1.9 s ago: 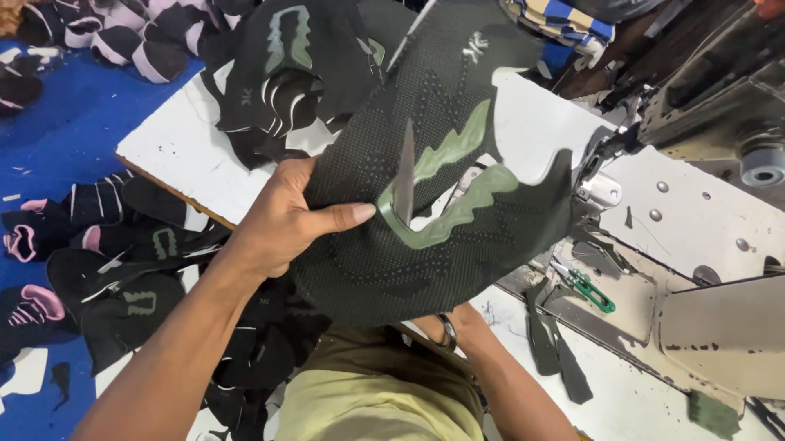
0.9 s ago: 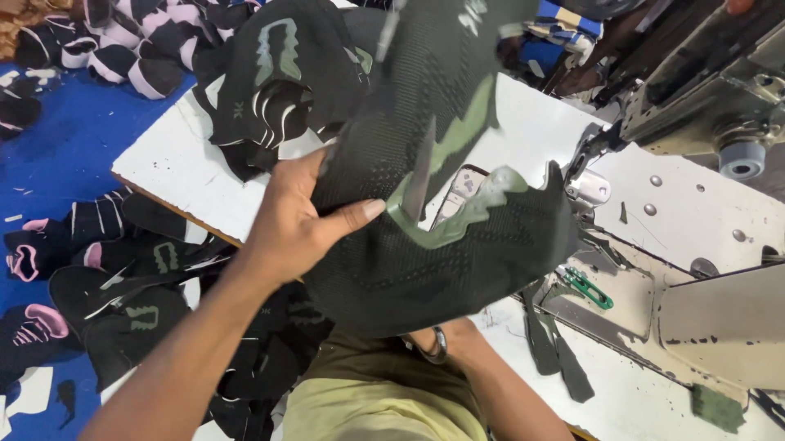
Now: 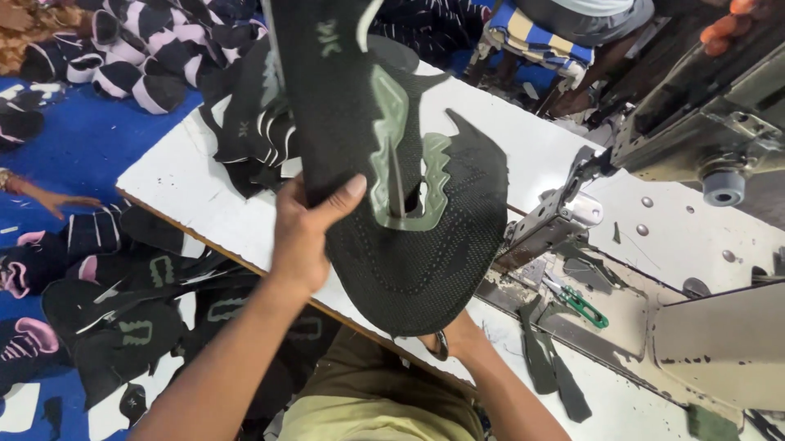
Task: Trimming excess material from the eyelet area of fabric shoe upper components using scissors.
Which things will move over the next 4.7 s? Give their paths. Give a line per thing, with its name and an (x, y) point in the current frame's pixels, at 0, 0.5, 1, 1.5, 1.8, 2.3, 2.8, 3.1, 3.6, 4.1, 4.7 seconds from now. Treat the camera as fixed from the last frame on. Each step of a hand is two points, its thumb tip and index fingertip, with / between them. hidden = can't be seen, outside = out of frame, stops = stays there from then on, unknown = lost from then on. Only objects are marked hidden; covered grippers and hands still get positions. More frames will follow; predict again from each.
black knit shoe upper with green trim: (392, 178) (389, 182) (397, 195) (386, 203) (386, 195) (398, 202) (408, 202) (401, 215) (397, 218) (403, 247) (365, 138)
large metal scissors: (400, 220) (411, 225) (424, 236) (417, 237) (424, 232) (425, 237) (434, 240) (429, 250) (436, 239) (442, 258) (457, 312)
left hand: (357, 185)/(351, 174) (372, 192)/(368, 183) (390, 202)/(388, 190) (382, 207)/(378, 196) (386, 205)/(381, 201) (391, 208)/(385, 199) (404, 209)/(405, 195) (384, 195)/(380, 181) (387, 212)/(385, 198) (396, 233)/(394, 211) (354, 113)/(349, 89)
right hand: (403, 306)/(402, 311) (412, 319)/(405, 317) (426, 318)/(420, 291) (427, 305)/(423, 284) (434, 301)/(431, 286) (435, 299)/(434, 285) (433, 298)/(433, 287) (434, 296)/(434, 287) (436, 297)/(437, 290) (431, 299)/(434, 294) (447, 315)/(443, 324)

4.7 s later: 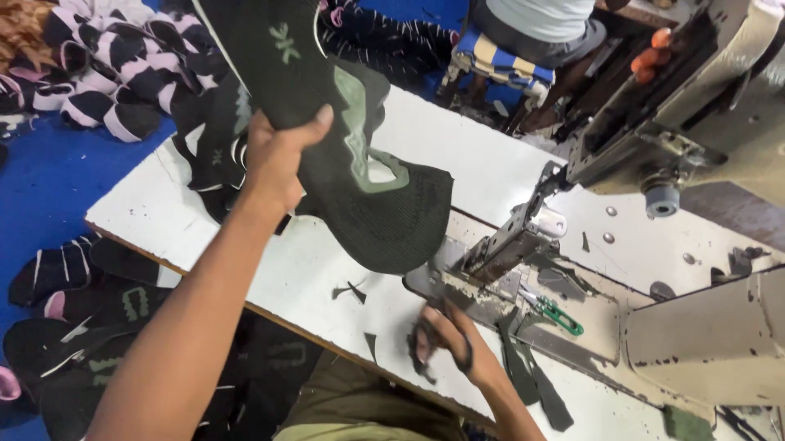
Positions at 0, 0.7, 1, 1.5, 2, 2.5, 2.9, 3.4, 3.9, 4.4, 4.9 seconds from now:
black knit shoe upper with green trim: (343, 141) (390, 222) (386, 227) (388, 238) (378, 248) (431, 258) (377, 210) (348, 125) (441, 112) hidden hidden
large metal scissors: (435, 306) (457, 269) (451, 275) (447, 290) (435, 302) (406, 318) (438, 332) (448, 314) (439, 314) (439, 326) (436, 318)
black knit shoe upper with green trim: (227, 123) (227, 123) (227, 123) (227, 123) (227, 123) (227, 123) (227, 123) (227, 123) (227, 123) (254, 95) (295, 43)
left hand: (333, 120)/(328, 99) (404, 195)/(407, 129) (400, 204)/(405, 130) (399, 207)/(394, 155) (396, 221)/(391, 186) (382, 230)/(380, 218) (349, 219)/(367, 211) (311, 86)/(293, 77) (331, 125)/(318, 112) (247, 131)/(196, 125) (269, 91)/(248, 82)
right hand: (426, 309)/(423, 319) (440, 301)/(439, 294) (435, 307)/(432, 304) (430, 318)/(431, 325) (427, 336)/(423, 342) (393, 357)/(385, 361) (447, 373)/(437, 382) (433, 343)/(431, 349) (429, 341)/(425, 343) (422, 351)/(422, 350) (422, 352)/(417, 340)

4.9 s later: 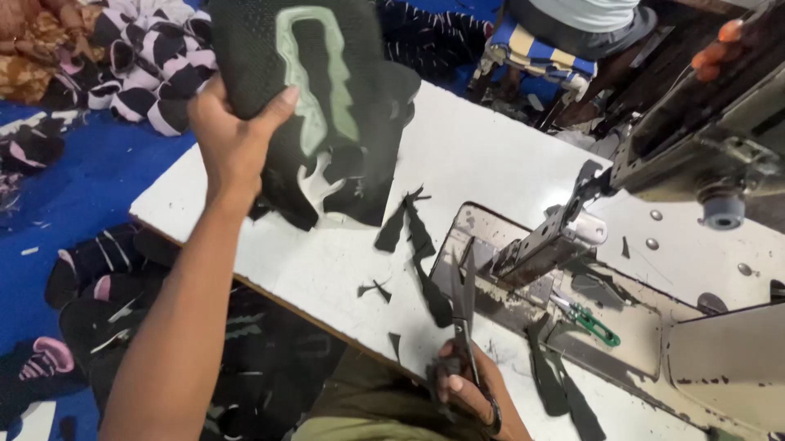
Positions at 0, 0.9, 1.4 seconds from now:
large metal scissors: (464, 333) (451, 328) (455, 319)
black knit shoe upper with green trim: (313, 86) (404, 241) (397, 247)
left hand: (298, 101)/(277, 92) (391, 262)/(395, 244) (400, 280)/(402, 266)
right hand: (448, 369)/(443, 354) (438, 383)/(428, 364) (426, 372)/(421, 345)

